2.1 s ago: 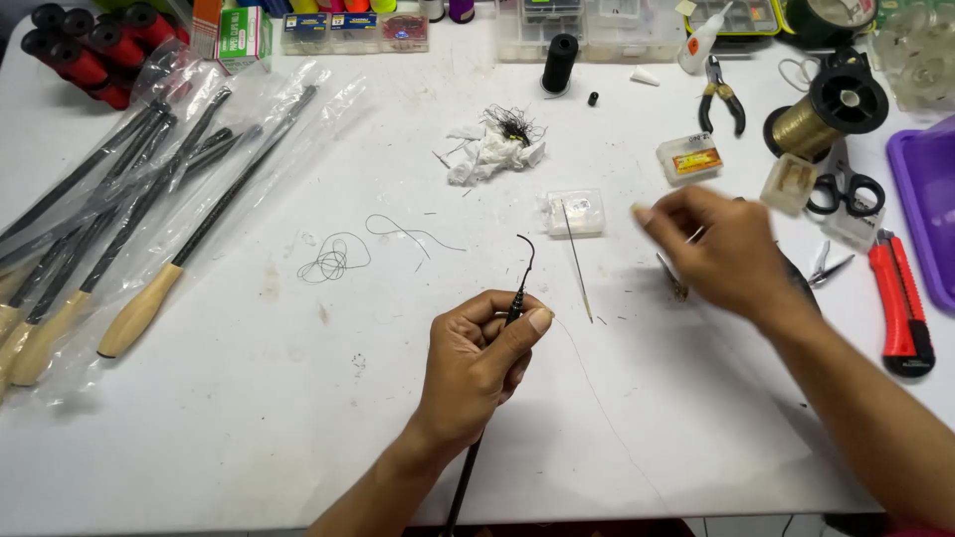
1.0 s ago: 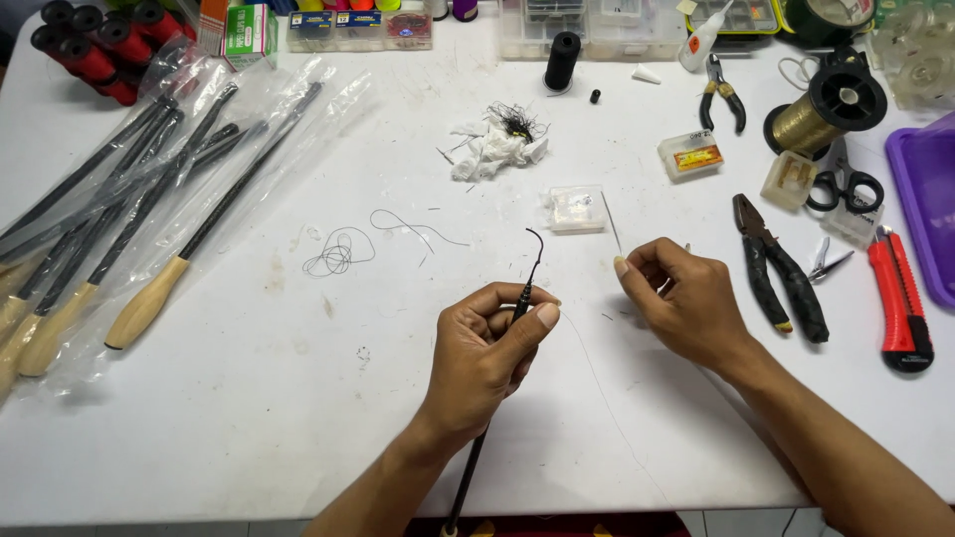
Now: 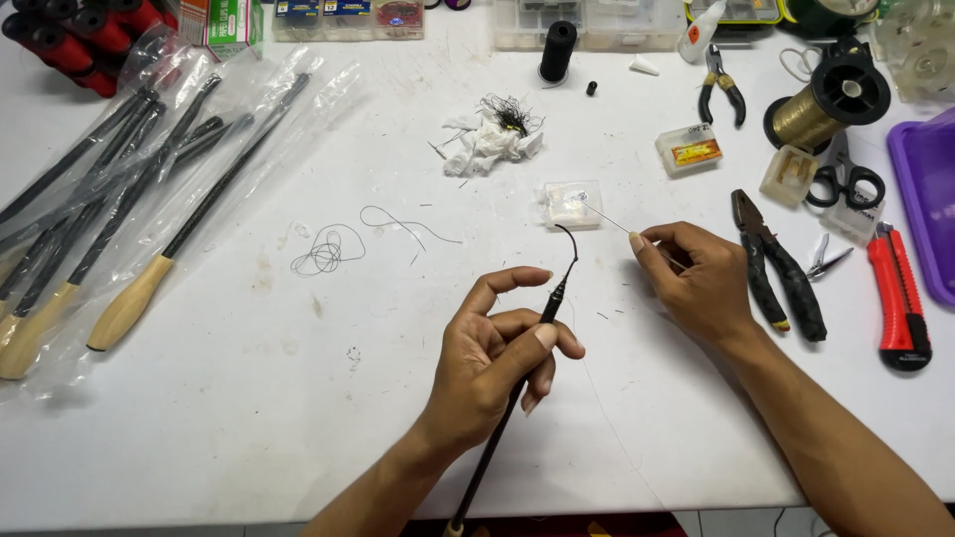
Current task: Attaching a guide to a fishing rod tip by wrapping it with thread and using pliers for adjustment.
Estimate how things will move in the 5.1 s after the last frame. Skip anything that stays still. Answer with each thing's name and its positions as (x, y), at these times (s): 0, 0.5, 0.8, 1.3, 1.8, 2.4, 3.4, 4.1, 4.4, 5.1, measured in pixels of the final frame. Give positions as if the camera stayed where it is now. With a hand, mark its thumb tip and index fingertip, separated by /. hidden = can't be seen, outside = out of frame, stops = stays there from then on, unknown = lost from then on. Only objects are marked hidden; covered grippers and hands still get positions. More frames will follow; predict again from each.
black fishing rod with wooden handle: (519, 382) (532, 392) (533, 392) (532, 401) (536, 401) (536, 401) (537, 402) (533, 393) (533, 388) (514, 396)
thin metal needle file: (634, 236) (636, 237) (637, 238) (685, 281) (671, 351) (672, 349) (676, 349) (718, 190) (708, 182) (710, 207)
left hand: (553, 331)/(549, 281) (575, 342)/(562, 291) (576, 344)/(559, 295) (584, 362)/(562, 305) (587, 361)/(565, 304) (587, 361)/(565, 304) (585, 358)/(567, 304) (587, 358)/(555, 292) (582, 348)/(563, 337) (536, 315)/(546, 340)
right hand: (637, 239)/(642, 244) (631, 241)/(637, 246) (632, 239)/(638, 246) (711, 288)/(714, 295) (687, 353)/(696, 347) (684, 350)/(694, 347) (685, 345)/(693, 346) (708, 205)/(715, 210) (701, 196)/(710, 204) (655, 273)/(676, 279)

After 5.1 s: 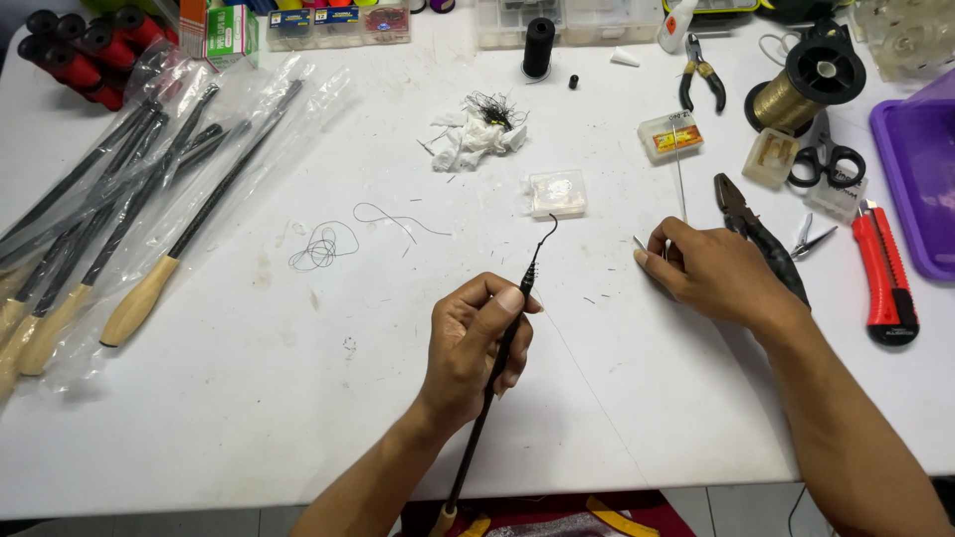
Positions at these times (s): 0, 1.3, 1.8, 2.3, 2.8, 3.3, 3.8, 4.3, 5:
black fishing rod with wooden handle: (497, 370) (518, 389) (522, 391) (522, 391) (523, 392) (524, 393) (506, 386) (494, 382) (519, 388)
metal nail clipper: (652, 255) (612, 323) (605, 336) (605, 338) (606, 340) (613, 332) (638, 267) (643, 277) (643, 277)
left hand: (515, 292)/(527, 317) (576, 343)/(585, 339) (582, 349)/(588, 344) (584, 353)/(588, 350) (584, 352)/(597, 350) (585, 350)/(595, 356) (566, 330)/(572, 324) (554, 316)/(559, 310) (565, 334)/(536, 303)
right hand: (640, 256)/(662, 261) (616, 357)/(658, 314) (609, 369)/(652, 335) (611, 370)/(653, 343) (612, 372)/(661, 347) (622, 366)/(669, 335) (618, 270)/(637, 253) (592, 322)/(572, 325) (590, 328)/(597, 334)

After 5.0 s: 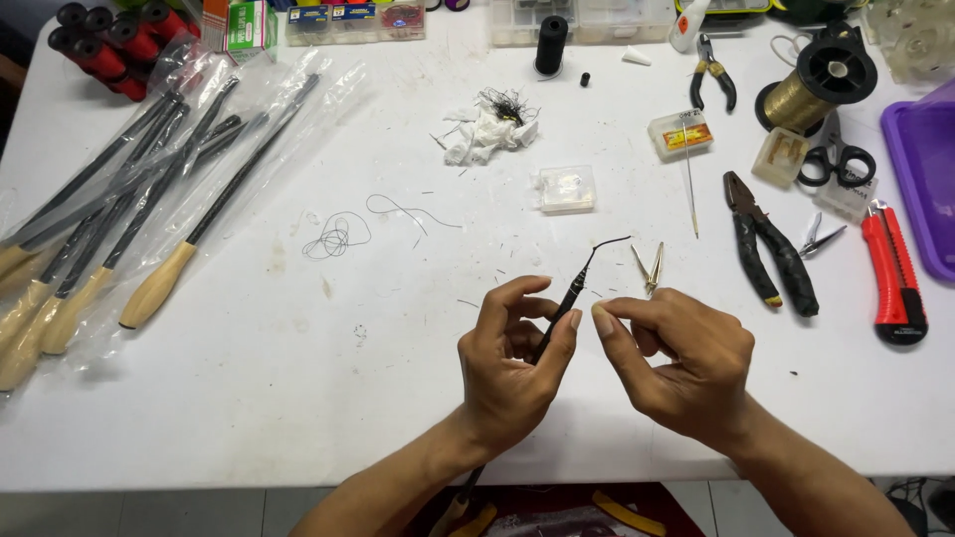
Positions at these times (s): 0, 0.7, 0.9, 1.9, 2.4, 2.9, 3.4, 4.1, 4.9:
black fishing rod with wooden handle: (528, 370) (533, 365) (534, 368) (545, 374) (551, 382) (549, 378) (553, 367) stops
left hand: (574, 319)/(546, 288) (577, 318)/(573, 287) (579, 320)/(581, 286) (572, 326)/(595, 299) (587, 328)/(611, 311) (591, 315)/(594, 305) (584, 301)/(583, 302) (589, 309)/(587, 307) (590, 309)/(588, 309)
right hand: (599, 312)/(606, 317) (601, 305)/(606, 308) (617, 309)/(625, 281) (623, 319)/(602, 289) (613, 315)/(604, 295) (611, 313)/(605, 296) (632, 312)/(629, 322) stops

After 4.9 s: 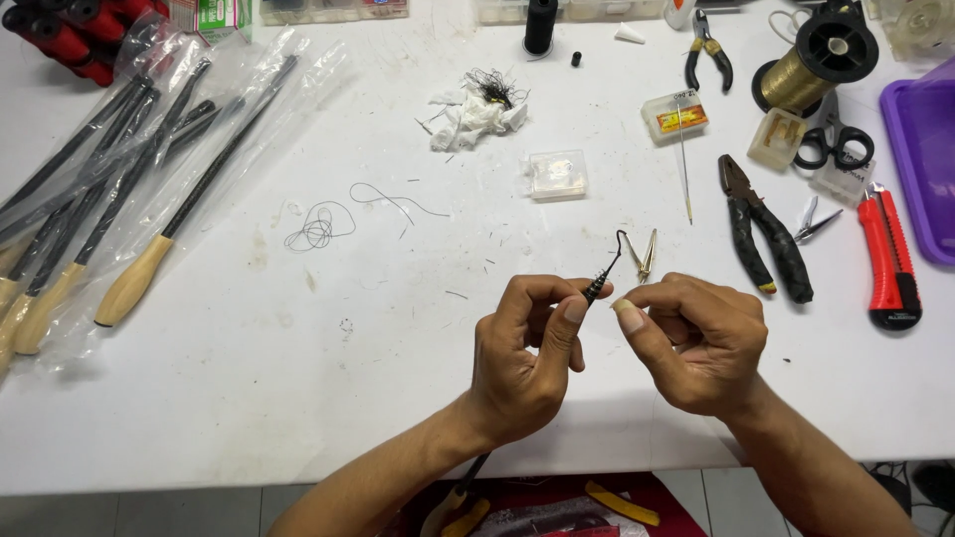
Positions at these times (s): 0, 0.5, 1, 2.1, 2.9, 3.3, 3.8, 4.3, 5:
black fishing rod with wooden handle: (543, 365) (542, 366) (537, 363) (539, 366) (549, 372) (543, 365) (553, 372) (554, 372) (522, 352)
left hand: (578, 305)/(576, 305) (580, 308)/(575, 304) (575, 302)/(573, 302) (570, 287)/(574, 294) (581, 302)/(586, 309) (572, 296)/(581, 300) (581, 302)/(589, 303) (592, 341)/(593, 306) (561, 309)/(558, 281)
right hand: (627, 306)/(626, 313) (630, 305)/(629, 310) (633, 304)/(631, 311) (624, 305)/(611, 301) (614, 311)/(603, 301) (618, 312)/(606, 308) (617, 314)/(605, 307) (614, 312)/(612, 310) (640, 300)/(637, 304)

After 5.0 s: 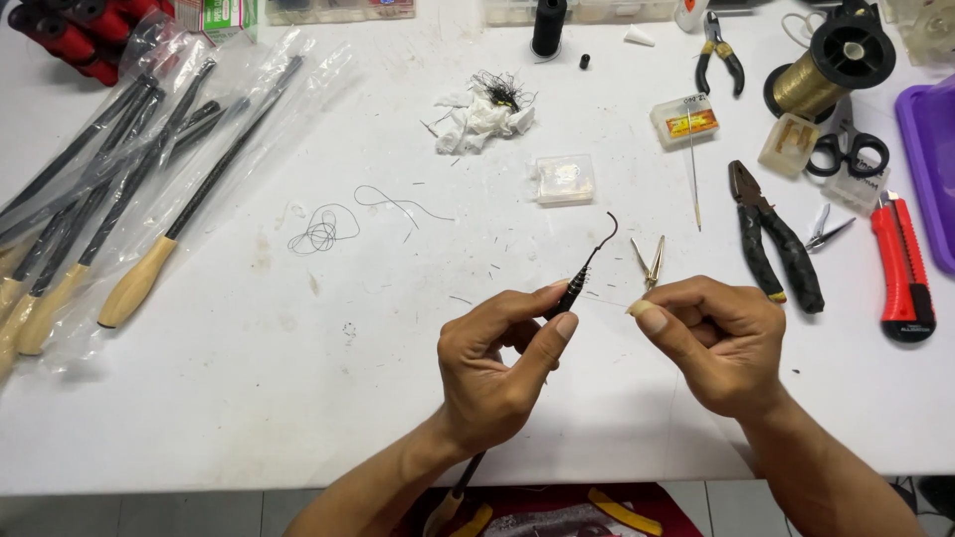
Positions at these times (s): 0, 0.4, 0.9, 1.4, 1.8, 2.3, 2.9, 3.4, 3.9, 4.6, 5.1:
left hand: (566, 321)/(565, 294) (556, 314)/(562, 282) (547, 307)/(564, 286) (547, 309)/(579, 292) (567, 321)/(556, 312) (555, 309)/(575, 335) (553, 302)/(569, 341) (558, 308)/(577, 341) (574, 323)/(569, 313) (553, 311)/(580, 335) (578, 329)/(561, 324)

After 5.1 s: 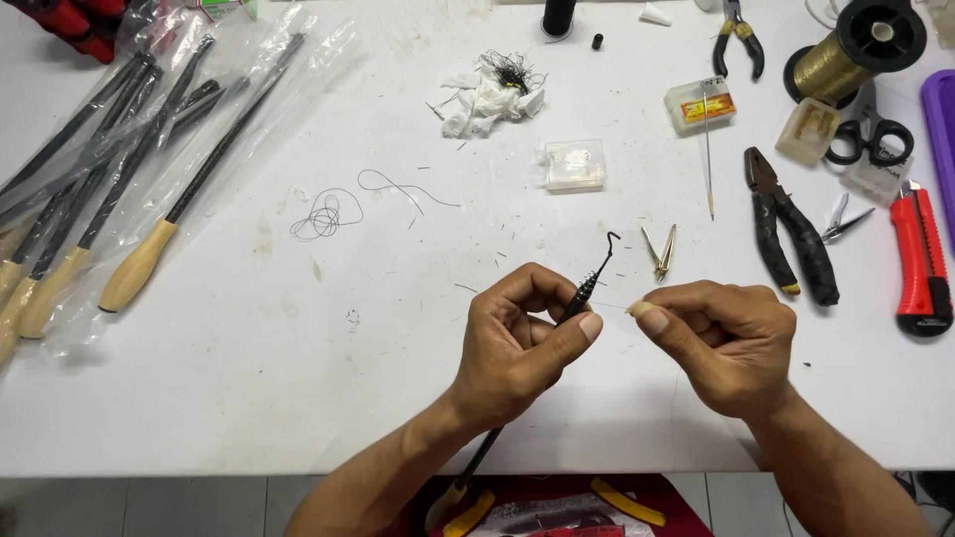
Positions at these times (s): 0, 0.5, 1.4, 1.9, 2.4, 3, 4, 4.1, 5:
left hand: (592, 321)/(574, 316) (573, 310)/(600, 327) (578, 310)/(595, 335) (595, 322)/(572, 328) (570, 306)/(594, 325) (571, 305)/(589, 328) (581, 312)/(605, 322) (581, 312)/(599, 331) (601, 327)/(599, 334)

